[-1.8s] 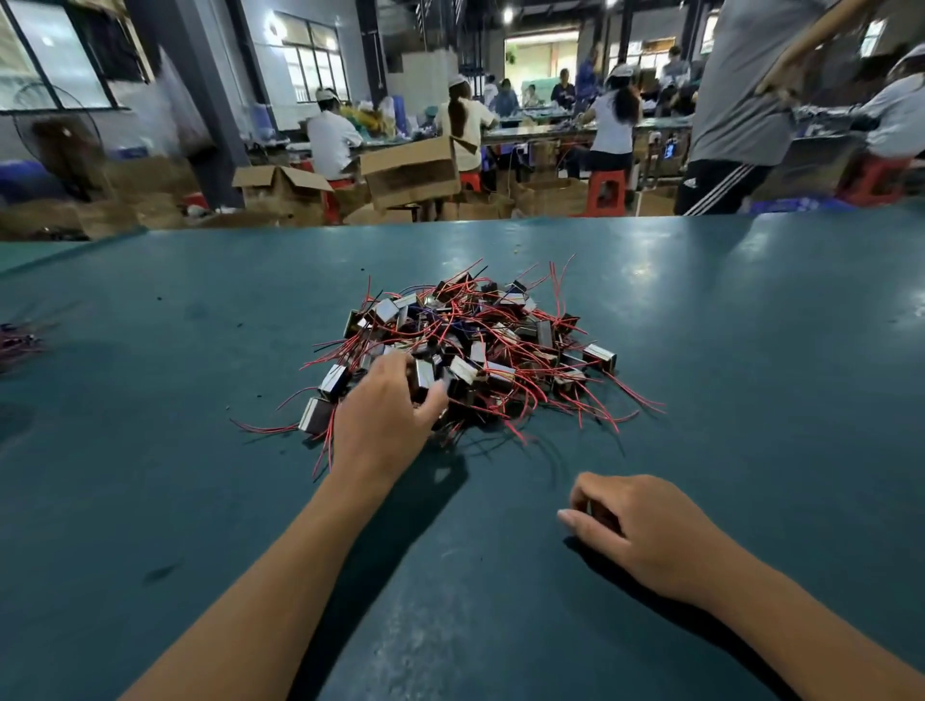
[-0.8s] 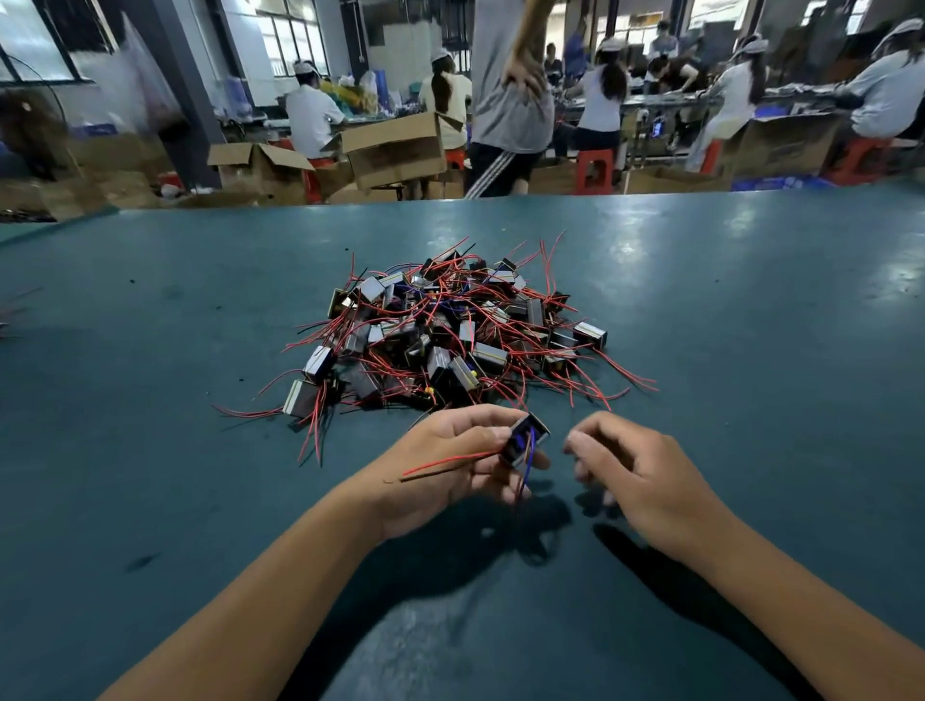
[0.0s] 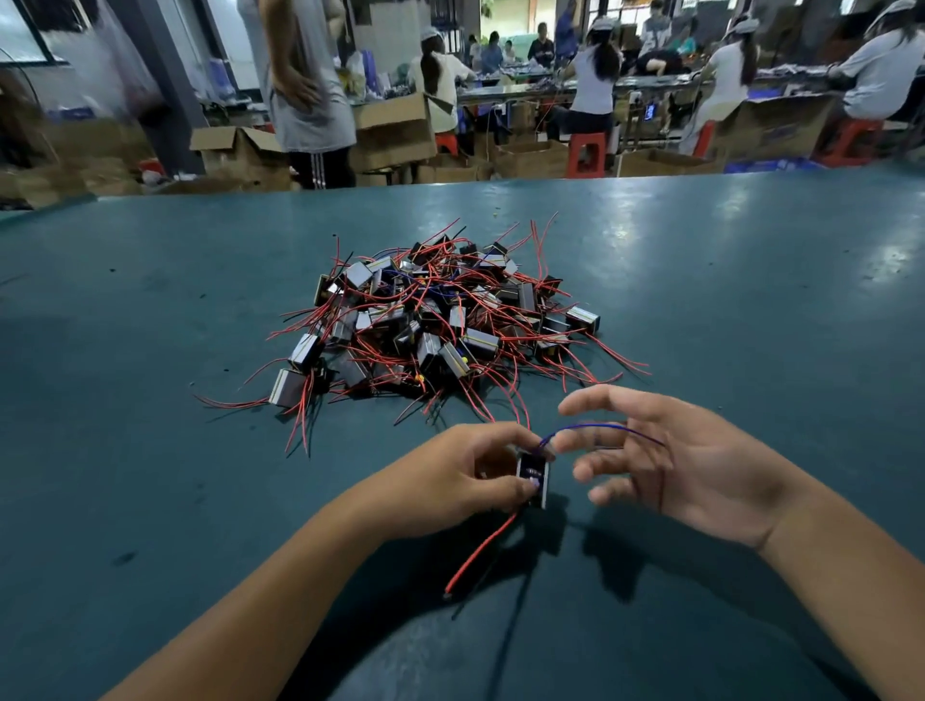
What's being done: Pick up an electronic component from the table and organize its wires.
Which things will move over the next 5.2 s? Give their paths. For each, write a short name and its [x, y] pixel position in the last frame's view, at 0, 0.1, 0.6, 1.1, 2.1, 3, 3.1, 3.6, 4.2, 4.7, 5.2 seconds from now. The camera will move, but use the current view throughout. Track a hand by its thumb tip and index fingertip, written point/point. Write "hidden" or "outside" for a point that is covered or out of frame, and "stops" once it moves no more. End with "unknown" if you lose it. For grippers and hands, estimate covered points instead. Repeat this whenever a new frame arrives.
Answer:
small metal-cased module with red, black and blue wires: [532, 478] [530, 485] [518, 494] [497, 491] [464, 479] [471, 475] [471, 475] [470, 474] [439, 461] hidden hidden
small metal-cased module with red wires and yellow part: [480, 343] [480, 343] [480, 343] [480, 343] [590, 446] [576, 465] [576, 465] [584, 460] [581, 465] [562, 481] [580, 502]
left hand: [531, 484]/[546, 462] [535, 493]/[542, 470] [534, 495]/[492, 479] [520, 508]/[521, 479] [510, 450]/[508, 430] [510, 470]/[520, 460] [508, 463]/[513, 461] [509, 452]/[509, 442] [477, 428]/[480, 406] [576, 491]/[556, 439] [571, 472]/[559, 465]
right hand: [606, 396]/[561, 409] [617, 376]/[556, 396] [608, 367]/[582, 360] [499, 332]/[497, 337] [590, 494]/[604, 442] [554, 436]/[560, 448] [575, 416]/[580, 426] [584, 447]/[592, 435] [587, 454]/[597, 457] [574, 475]/[581, 475] [579, 484]/[583, 484]

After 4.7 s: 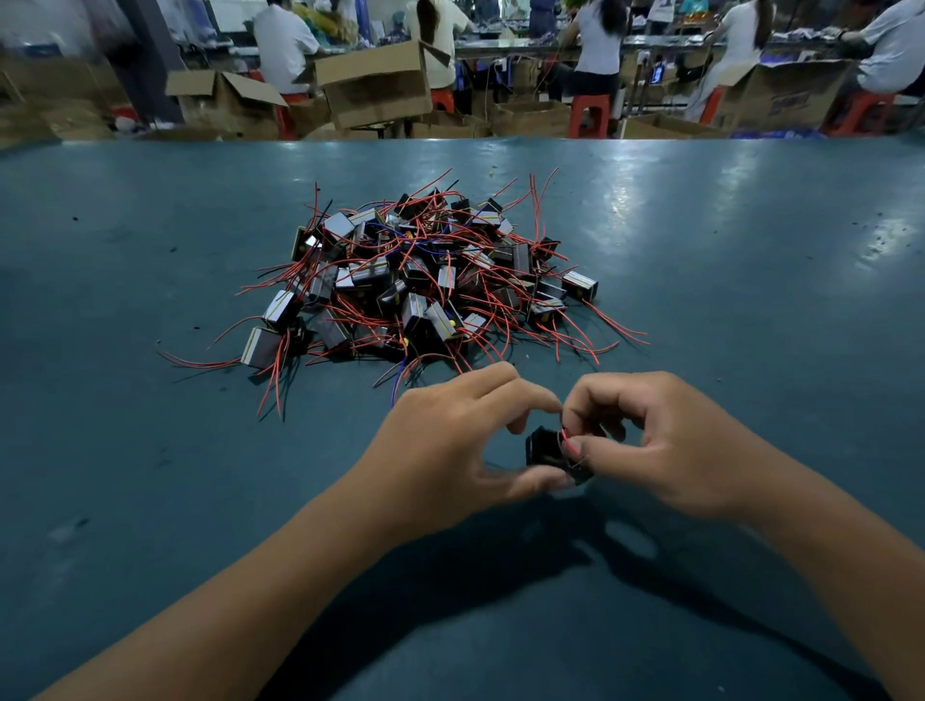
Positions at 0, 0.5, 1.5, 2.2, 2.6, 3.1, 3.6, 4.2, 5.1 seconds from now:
small metal-cased module with red wires and yellow part: [554, 452] [573, 475] [564, 474] [567, 461] [566, 475] [545, 510] [554, 495] [576, 457] [573, 459]
left hand: [568, 463]/[549, 408] [563, 443]/[551, 435] [552, 444]/[544, 438] [545, 418]/[543, 419] [558, 443]/[550, 443] [552, 452]/[541, 453] [539, 450]/[538, 451] [558, 468]/[556, 469] [482, 377]/[483, 377]
right hand: [567, 446]/[575, 446] [572, 456]/[577, 456] [557, 437]/[567, 443] [559, 441]/[585, 450] [556, 451]/[578, 458] [562, 446]/[551, 435] [559, 454]/[566, 465] [562, 415]/[579, 430] [568, 421]/[580, 429]

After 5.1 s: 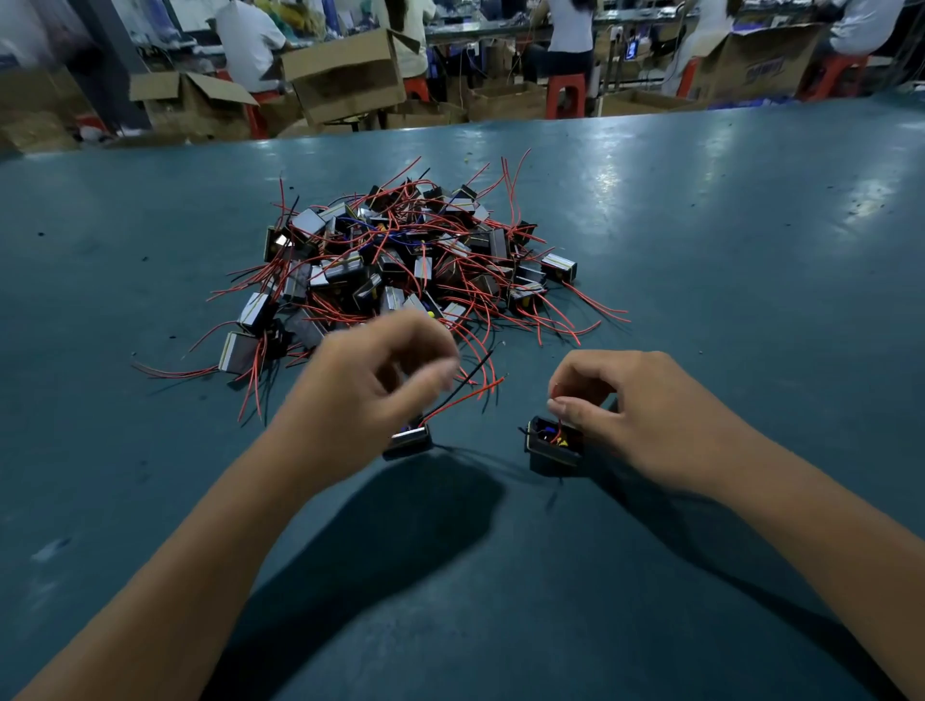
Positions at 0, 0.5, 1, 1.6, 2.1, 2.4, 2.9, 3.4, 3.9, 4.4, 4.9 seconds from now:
small metal-cased module with red, black and blue wires: [408, 439] [399, 433] [396, 430] [393, 427] [393, 427] [393, 427] [393, 427] [393, 427] [393, 427] hidden hidden
small metal-cased module with red wires and yellow part: [555, 441] [542, 449] [543, 448] [536, 444] [549, 465] [560, 466] [565, 448] [570, 430] [569, 436] [574, 423] [581, 417]
left hand: [456, 365]/[457, 365] [422, 404]/[436, 397] [448, 494]/[462, 499] [535, 456]/[535, 429] [533, 437]/[527, 460] [519, 446]/[515, 468] [520, 429]/[515, 461] [515, 440]/[518, 446] [510, 433]/[512, 435] [495, 399]/[492, 407] [490, 395]/[484, 395]
right hand: [549, 404]/[561, 410] [528, 412]/[540, 413] [559, 410]/[556, 407] [540, 440]/[547, 438] [548, 471]/[549, 465] [527, 494]/[531, 488] [528, 462]/[549, 453] [528, 442]/[527, 427] [526, 441]/[530, 435] [534, 422]/[537, 424] [535, 408]/[544, 417]

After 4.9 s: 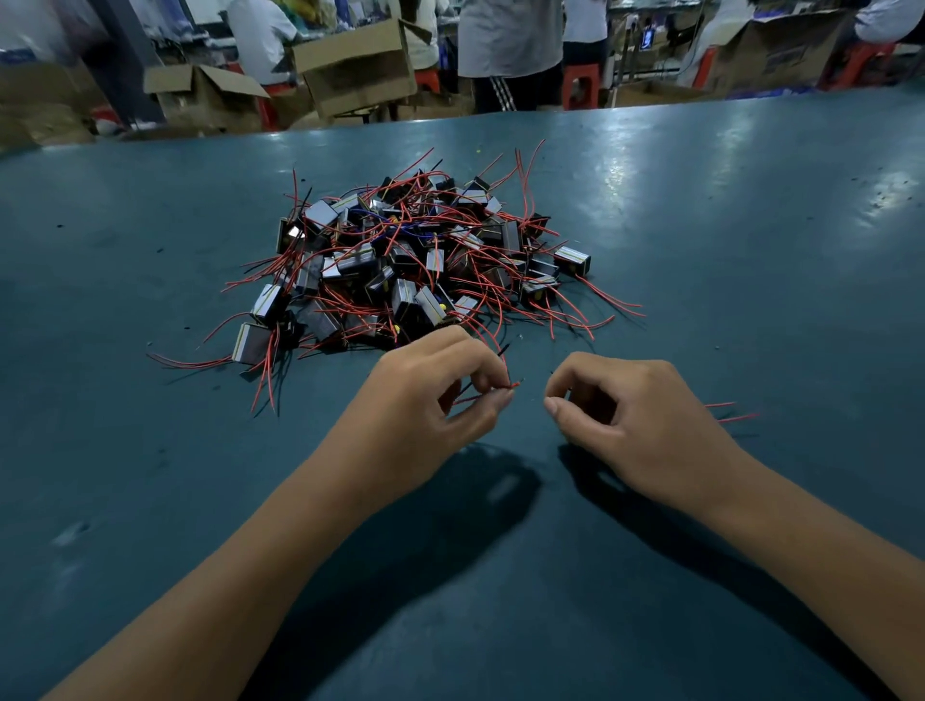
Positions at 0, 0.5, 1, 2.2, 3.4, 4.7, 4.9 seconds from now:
small metal-cased module with red wires and yellow part: [596, 412] [573, 445] [568, 443] [576, 445] [592, 416] [574, 415] [576, 414]
left hand: [504, 388]/[498, 389] [517, 402]/[509, 409] [521, 401]/[515, 410] [523, 408]/[517, 411] [518, 416]/[515, 423] [520, 422]/[520, 427] [525, 421]/[519, 427]
right hand: [549, 402]/[558, 411] [541, 396]/[542, 405] [538, 388]/[530, 393] [539, 401]/[554, 412] [539, 411]/[554, 427] [561, 421]/[569, 427] [562, 421]/[567, 426]

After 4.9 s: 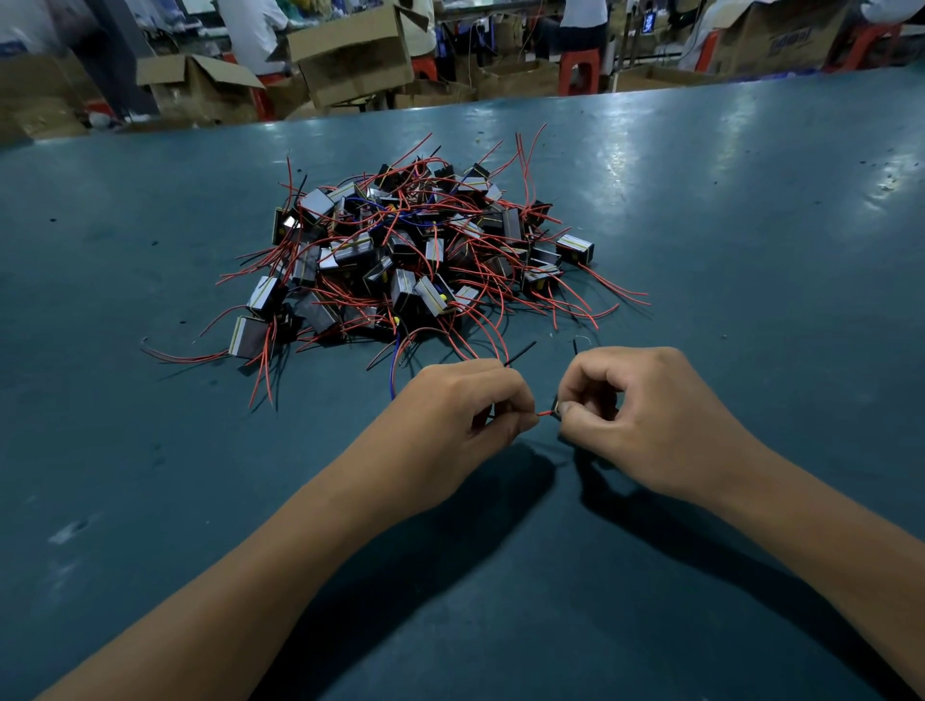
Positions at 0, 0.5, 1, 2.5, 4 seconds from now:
small metal-cased module with red wires and yellow part: [581, 406] [582, 402] [590, 416] [572, 404] [581, 447]
left hand: [528, 413]/[523, 419] [509, 402]/[509, 409] [526, 403]/[526, 409] [534, 407]/[531, 421] [526, 379]/[519, 395]
right hand: [566, 413]/[572, 418] [549, 408]/[543, 397] [553, 407]/[549, 410] [555, 391]/[563, 405] [551, 392]/[563, 410]

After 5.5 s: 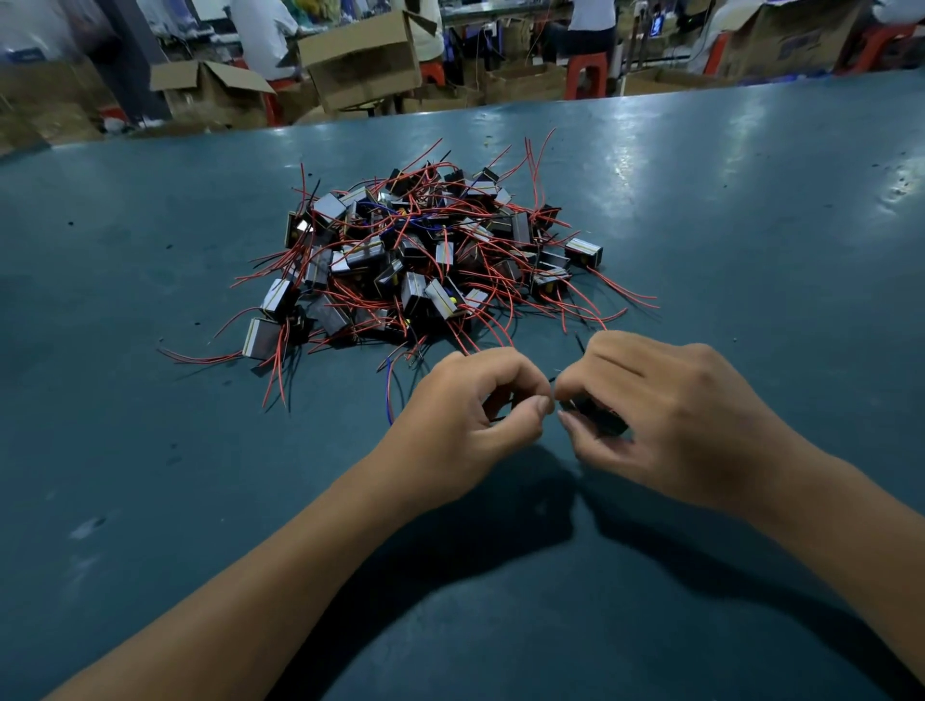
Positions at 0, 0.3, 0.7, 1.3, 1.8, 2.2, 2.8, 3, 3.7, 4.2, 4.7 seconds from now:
small metal-cased module with red, black and blue wires: hidden hidden hidden hidden [424, 428] [418, 446] hidden hidden hidden hidden hidden
small metal-cased module with red wires and yellow part: [594, 416] [602, 429] [606, 426] [613, 421] [618, 418] [582, 431] [587, 432] [581, 428] [581, 433] [575, 431] [569, 438]
left hand: [544, 398]/[540, 407] [544, 407]/[546, 420] [539, 390]/[535, 401] [541, 393]/[534, 395] [457, 435]/[477, 372] [476, 415]/[480, 379] [537, 398]/[535, 404] [533, 393]/[538, 405] [525, 401]/[531, 409] [529, 401]/[537, 413] [531, 395]/[536, 408]
right hand: [570, 397]/[571, 397] [567, 384]/[583, 404] [574, 409]/[581, 421] [561, 392]/[567, 399] [572, 404]/[579, 409] [569, 407]/[551, 374] [565, 403]/[552, 395] [579, 391]/[566, 387] [563, 413]/[573, 425] [559, 394]/[571, 410] [562, 408]/[561, 419]

